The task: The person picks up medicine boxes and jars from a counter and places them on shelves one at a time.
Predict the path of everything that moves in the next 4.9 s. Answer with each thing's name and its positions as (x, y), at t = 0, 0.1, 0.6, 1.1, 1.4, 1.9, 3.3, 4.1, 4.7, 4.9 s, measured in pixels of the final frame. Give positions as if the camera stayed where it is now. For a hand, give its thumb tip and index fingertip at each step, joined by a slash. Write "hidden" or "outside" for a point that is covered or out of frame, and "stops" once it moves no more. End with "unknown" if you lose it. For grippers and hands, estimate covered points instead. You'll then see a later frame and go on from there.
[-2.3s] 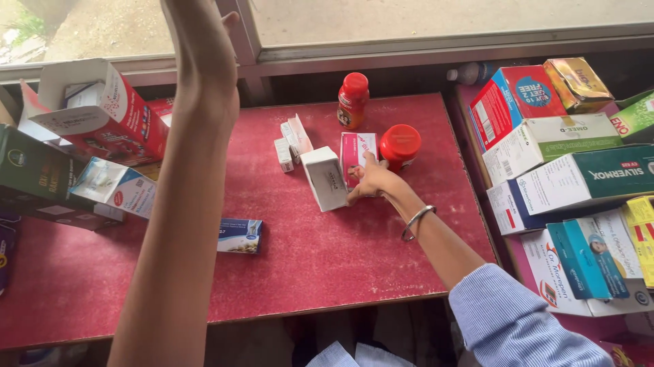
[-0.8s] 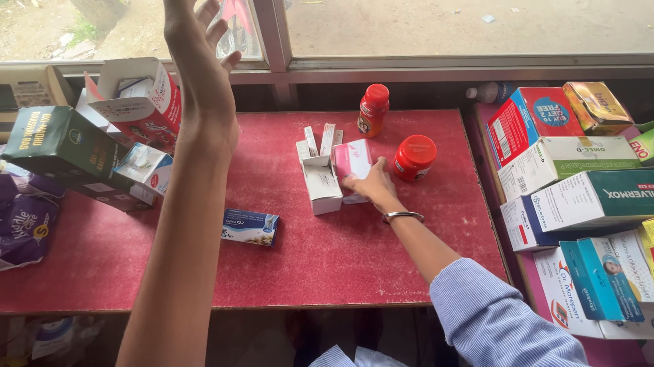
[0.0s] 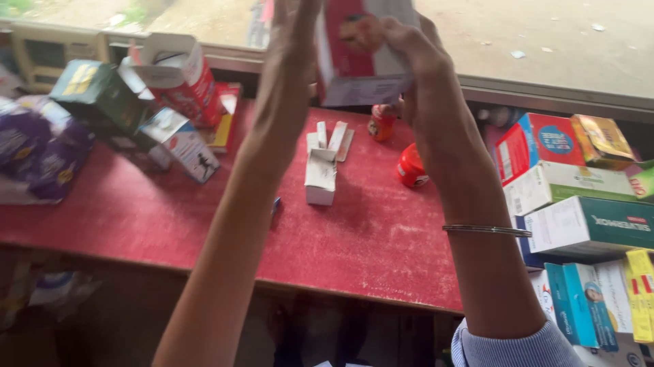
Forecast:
pink and white tablet box: (366, 46) (325, 55) outside hidden hidden hidden hidden hidden hidden hidden
left hand: (293, 2)/outside outside outside unknown
right hand: (395, 32)/(380, 25) (350, 26)/(336, 24) outside unknown

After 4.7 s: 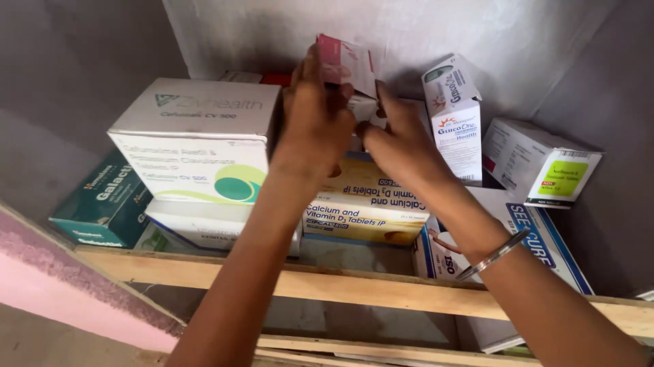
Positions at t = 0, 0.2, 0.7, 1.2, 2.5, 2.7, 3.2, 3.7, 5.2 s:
pink and white tablet box: (346, 73) (356, 70) (384, 99) hidden hidden hidden hidden hidden hidden
left hand: (344, 113)/(321, 62) (350, 115)/(319, 56) (372, 115)/(381, 64) unknown
right hand: (367, 132)/(368, 88) (368, 132)/(385, 80) (415, 130)/(419, 79) unknown

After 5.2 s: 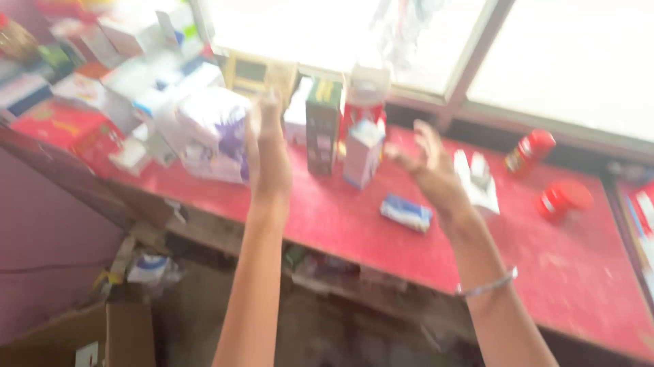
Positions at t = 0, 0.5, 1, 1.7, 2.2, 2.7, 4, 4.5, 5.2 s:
white carton with blue trim: (363, 153) (363, 153) (367, 146) (388, 69) (204, 153) hidden hidden hidden hidden
left hand: (269, 93)/(267, 83) (275, 95)/(268, 99) (284, 103)/(281, 114) (377, 49)/(344, 37) (71, 159)/(80, 90) unknown
right hand: (391, 150)/(419, 123) (364, 183)/(397, 141) (361, 154)/(381, 136) (424, 32)/(387, 34) (237, 44)/(174, 45) unknown

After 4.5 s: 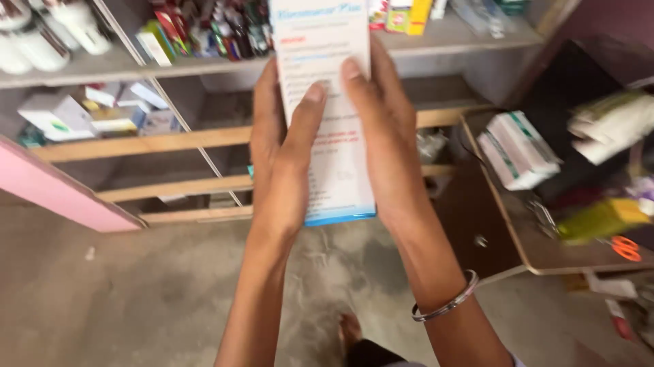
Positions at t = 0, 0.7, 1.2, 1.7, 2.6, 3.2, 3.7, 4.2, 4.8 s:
white carton with blue trim: (327, 107) (113, 35) (201, 72) (222, 74) outside hidden hidden hidden hidden
left hand: (313, 92)/(283, 47) (110, 46)/(103, 20) (201, 69)/(201, 65) (221, 81)/(226, 79) outside outside unknown
right hand: (345, 72)/(344, 26) (110, 45)/(121, 11) (183, 75)/(200, 65) (213, 55)/(230, 54) outside unknown

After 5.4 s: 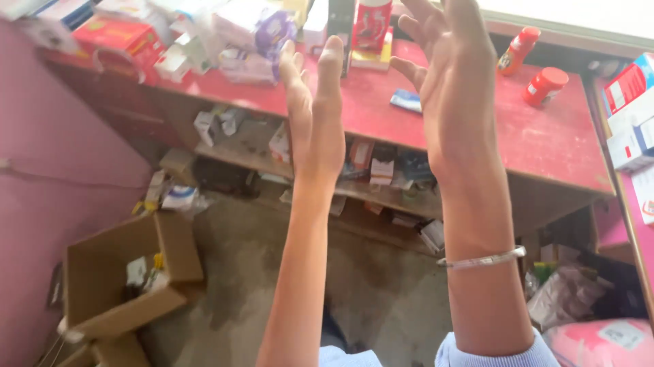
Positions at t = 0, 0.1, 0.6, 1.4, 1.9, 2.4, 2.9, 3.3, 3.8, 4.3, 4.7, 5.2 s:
tall green Oxi-Madhu Rakshak Ras box: (340, 25) (340, 25) (340, 25) (324, 40) (334, 22) outside (104, 175) hidden hidden hidden hidden hidden
left hand: (330, 53)/(284, 46) (334, 34)/(283, 34) (374, 66)/(327, 49) (341, 62)/(314, 57) (341, 45)/(318, 28) outside (36, 279)/outside unknown
right hand: outside outside outside outside outside outside (116, 103)/(35, 83) unknown

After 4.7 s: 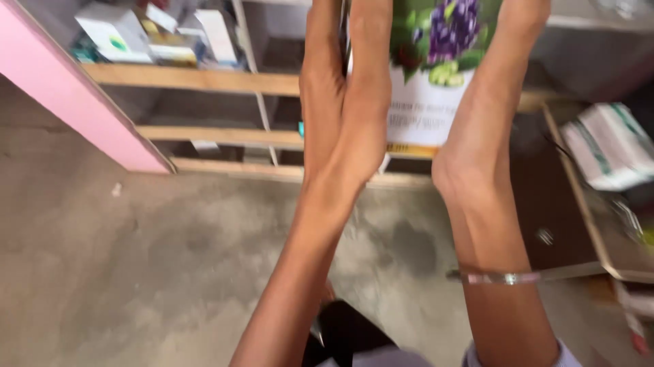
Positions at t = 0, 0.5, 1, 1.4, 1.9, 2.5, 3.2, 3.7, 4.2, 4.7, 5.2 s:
tall green Oxi-Madhu Rakshak Ras box: (429, 56) outside outside outside (225, 4) (229, 5) outside outside outside stops
left hand: (365, 15)/outside outside outside outside outside outside unknown
right hand: (525, 23)/outside outside outside outside outside outside outside outside outside outside outside

